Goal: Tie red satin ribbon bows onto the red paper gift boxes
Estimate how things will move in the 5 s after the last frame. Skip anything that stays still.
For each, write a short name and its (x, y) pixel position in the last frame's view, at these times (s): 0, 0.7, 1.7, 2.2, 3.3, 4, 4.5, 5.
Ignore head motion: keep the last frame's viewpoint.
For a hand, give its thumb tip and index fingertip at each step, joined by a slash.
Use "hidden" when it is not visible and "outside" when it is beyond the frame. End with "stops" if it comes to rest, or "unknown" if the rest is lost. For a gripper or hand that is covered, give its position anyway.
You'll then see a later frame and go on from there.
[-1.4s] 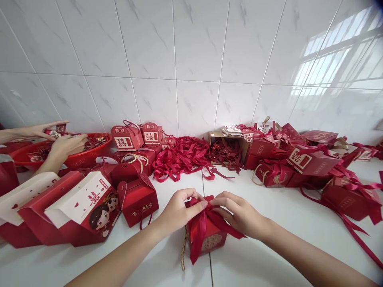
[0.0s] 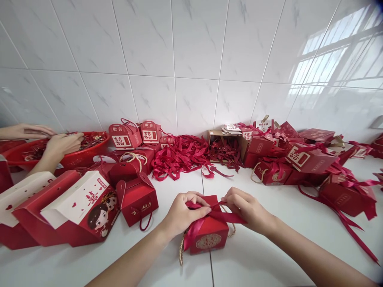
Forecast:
red gift box with ribbon bow and gold rope handles: (205, 227) (205, 228) (206, 228) hidden (281, 157) stops
red satin ribbon strip: (207, 171) (207, 171) (207, 171) (207, 171) (200, 173) (199, 181) (217, 168) (265, 186)
left hand: (211, 208)/(207, 212) (210, 211)/(204, 209) (209, 209)/(201, 207) (199, 191)/(196, 180) (196, 201)/(196, 195) (198, 192)/(188, 205) (192, 194)/(189, 205) (129, 185)/(117, 180)
right hand: (225, 209)/(230, 212) (227, 202)/(226, 206) (229, 238)/(216, 196) unknown

